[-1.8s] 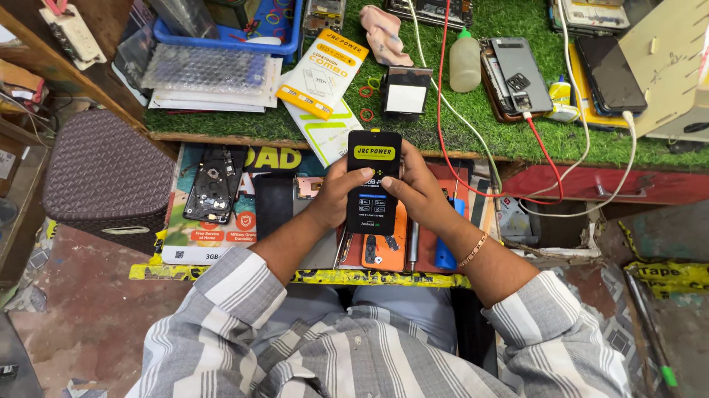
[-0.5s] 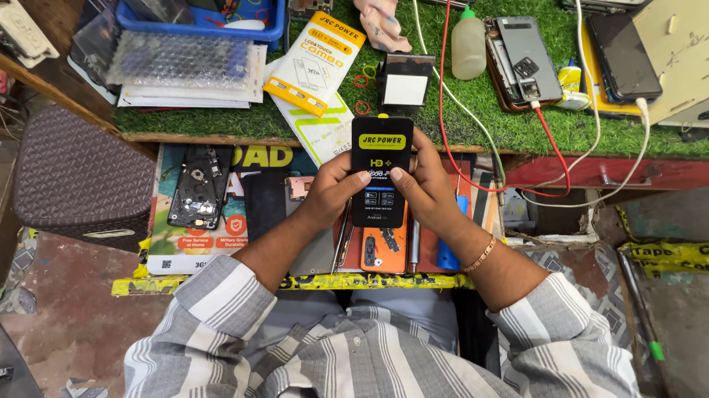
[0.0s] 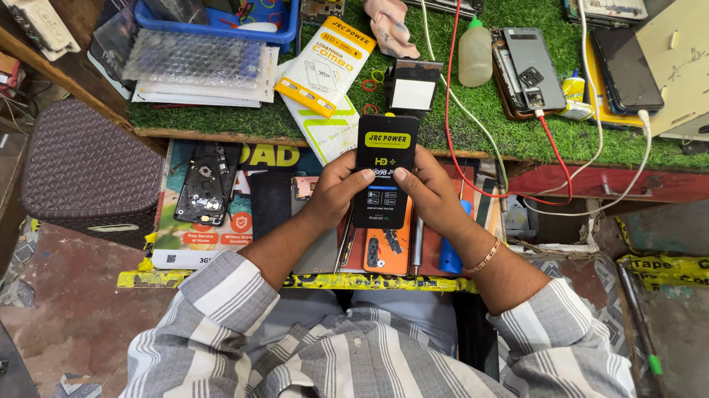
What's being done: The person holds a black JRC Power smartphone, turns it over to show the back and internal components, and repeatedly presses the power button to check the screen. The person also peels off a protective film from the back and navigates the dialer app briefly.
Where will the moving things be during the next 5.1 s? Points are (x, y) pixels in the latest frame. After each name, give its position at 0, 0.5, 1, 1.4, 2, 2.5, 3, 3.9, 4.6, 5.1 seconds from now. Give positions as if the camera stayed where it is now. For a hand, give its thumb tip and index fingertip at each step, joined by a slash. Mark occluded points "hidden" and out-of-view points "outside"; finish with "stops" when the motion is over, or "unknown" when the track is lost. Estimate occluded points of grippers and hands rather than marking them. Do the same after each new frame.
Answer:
black smartphone: (384, 171) (385, 171) (390, 164) (389, 166) (391, 172) (392, 173) (393, 172) (393, 171) (413, 175) (407, 186)
left hand: (370, 172)/(384, 162) (370, 171)/(385, 162) (389, 187)/(384, 146) (382, 182)/(400, 170) (353, 158)/(404, 174) (352, 159)/(405, 175) (352, 159)/(404, 177) (352, 159)/(404, 176) (387, 193)/(408, 172) (395, 208)/(415, 166)
right hand: (398, 171)/(388, 144) (398, 168)/(388, 146) (403, 166)/(393, 147) (390, 175)/(398, 143) (386, 181)/(398, 161) (405, 160)/(401, 163) (417, 154)/(413, 174) (415, 153)/(413, 173) (419, 172)/(421, 137) (435, 184)/(425, 167)

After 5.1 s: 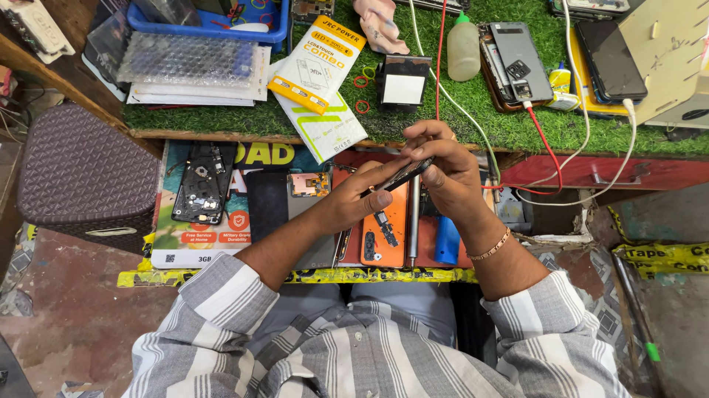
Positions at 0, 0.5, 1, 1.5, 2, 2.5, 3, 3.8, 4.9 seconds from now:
black smartphone: (399, 177) (413, 161) (435, 180) (431, 182) (431, 184) (430, 183) (421, 180) (425, 173) (410, 167)
left hand: (388, 199)/(407, 158) (381, 191)/(408, 157) (401, 244)/(423, 183) (399, 242)/(418, 178) (400, 240)/(418, 180) (399, 240)/(418, 180) (444, 231)/(416, 183) (453, 207)/(427, 212) (417, 195)/(402, 196)
right hand: (426, 173)/(416, 158) (446, 142)/(435, 134) (435, 124)/(416, 139) (429, 131)/(411, 151) (430, 132)/(412, 151) (431, 133)/(412, 152) (424, 133)/(404, 152) (415, 132)/(402, 153) (426, 134)/(413, 134)

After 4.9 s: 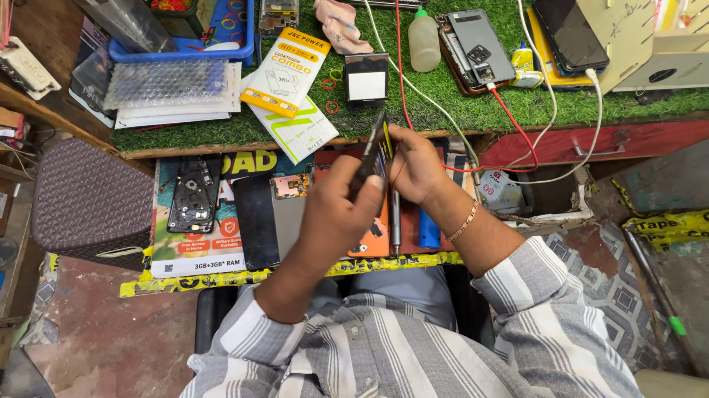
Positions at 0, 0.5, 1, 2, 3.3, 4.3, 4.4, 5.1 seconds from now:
black smartphone: (374, 157) (396, 168) (394, 175) (388, 177) (362, 176) (335, 160) stops
printed JRC Power protective film: hidden (395, 166) (390, 173) (384, 176) (361, 173) (335, 158) stops
left hand: (376, 180)/(365, 182) (377, 216)/(401, 199) (387, 216)/(402, 207) (385, 209)/(398, 195) (340, 161)/(384, 168) (295, 147)/(351, 146) (296, 144)/(354, 149) (299, 142)/(354, 140)
right hand: (391, 125)/(379, 127) (433, 98)/(398, 114) (398, 118)/(378, 141) (386, 125)/(370, 149) (384, 136)/(364, 126) (347, 183)/(358, 109) stops

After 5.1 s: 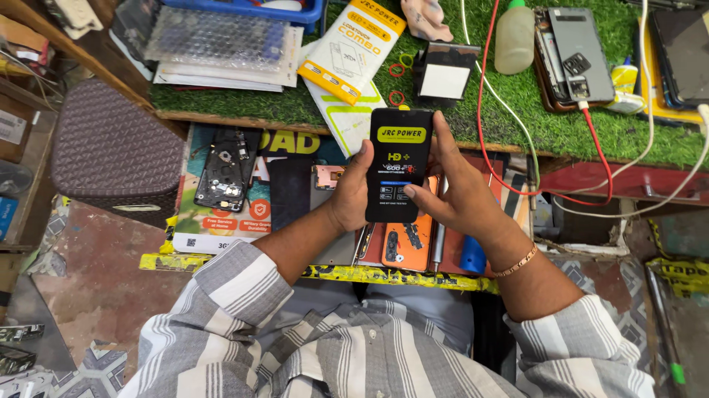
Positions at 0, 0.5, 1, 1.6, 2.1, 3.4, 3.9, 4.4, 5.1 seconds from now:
black smartphone: (399, 166) (398, 168) (400, 170) (402, 170) (403, 170) (412, 160) (414, 157) (421, 152) (430, 149)
printed JRC Power protective film: (399, 164) (398, 166) (401, 167) (403, 168) (403, 167) (412, 158) (414, 155) (421, 150) (430, 146)
left hand: (361, 137)/(420, 144) (363, 140)/(419, 144) (361, 145)/(422, 154) (368, 147)/(404, 142) (369, 146)/(406, 141) unknown
right hand: (407, 190)/(442, 112) (410, 189)/(445, 113) (414, 181)/(451, 109) (413, 178)/(418, 168) (416, 177)/(414, 163) (426, 170)/(419, 152) (427, 167)/(419, 152) (434, 164)/(426, 146) (444, 158)/(433, 144)

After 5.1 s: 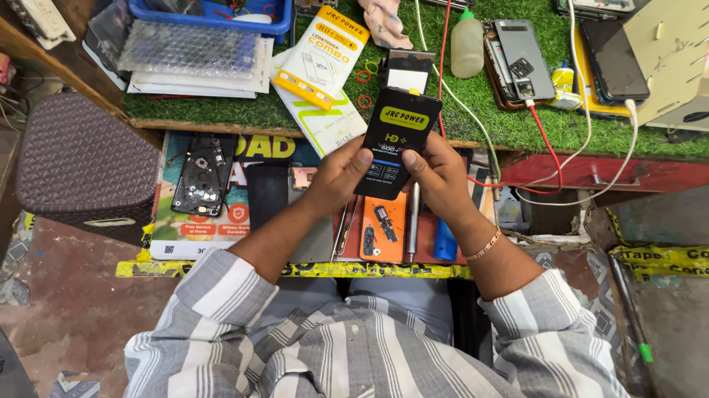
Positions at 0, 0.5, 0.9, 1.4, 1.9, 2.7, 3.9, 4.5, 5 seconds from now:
black smartphone: (395, 144) (389, 144) (383, 147) (380, 149) (374, 142) (373, 143) (374, 148) (385, 164) (391, 173)
printed JRC Power protective film: (395, 142) (389, 142) (383, 145) (380, 147) (374, 140) (373, 140) (374, 145) (386, 162) (393, 170)
left hand: (365, 149)/(383, 140) (309, 117)/(355, 136) (344, 134)/(389, 149) (338, 134)/(393, 147) (331, 130)/(389, 140) (331, 130)/(388, 139) (333, 131)/(392, 146) (358, 145)/(403, 175) (369, 156)/(404, 183)
right hand: (408, 152)/(399, 140) (404, 150)/(394, 140) (397, 152)/(388, 143) (389, 158)/(393, 146) (392, 158)/(400, 132) (393, 161)/(401, 130) (397, 155)/(401, 138) (429, 131)/(418, 119) (427, 135)/(428, 130)

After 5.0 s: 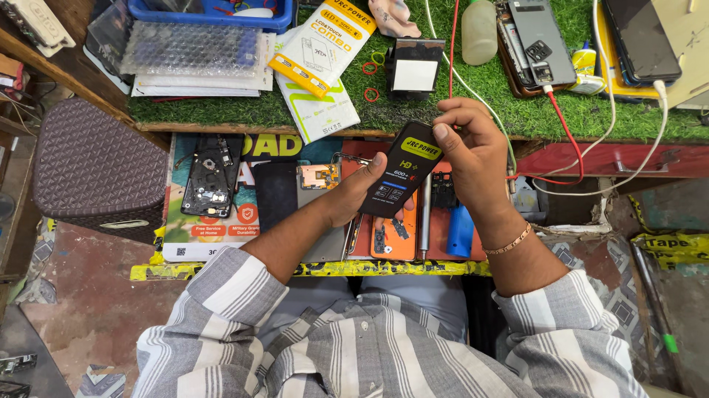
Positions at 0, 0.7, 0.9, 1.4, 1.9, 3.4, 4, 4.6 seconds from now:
black smartphone: (401, 169) (371, 135) (367, 132) (381, 139) (379, 139) (377, 142) (372, 139) (372, 139)
printed JRC Power protective film: (403, 167) (373, 171) (372, 184) (378, 196) (379, 189) (377, 140) (372, 137) (372, 137)
left hand: (378, 152)/(414, 179) (324, 128)/(390, 133) (322, 123)/(389, 129) (335, 131)/(394, 145) (332, 129)/(393, 138) (331, 130)/(395, 142) (327, 128)/(391, 134) (326, 127)/(393, 135)
right hand: (438, 129)/(438, 124) (379, 214)/(380, 210) (389, 229)/(381, 226) (393, 245)/(384, 237) (394, 233)/(388, 220) (399, 174)/(393, 144) (394, 182)/(380, 173) (394, 189)/(376, 183)

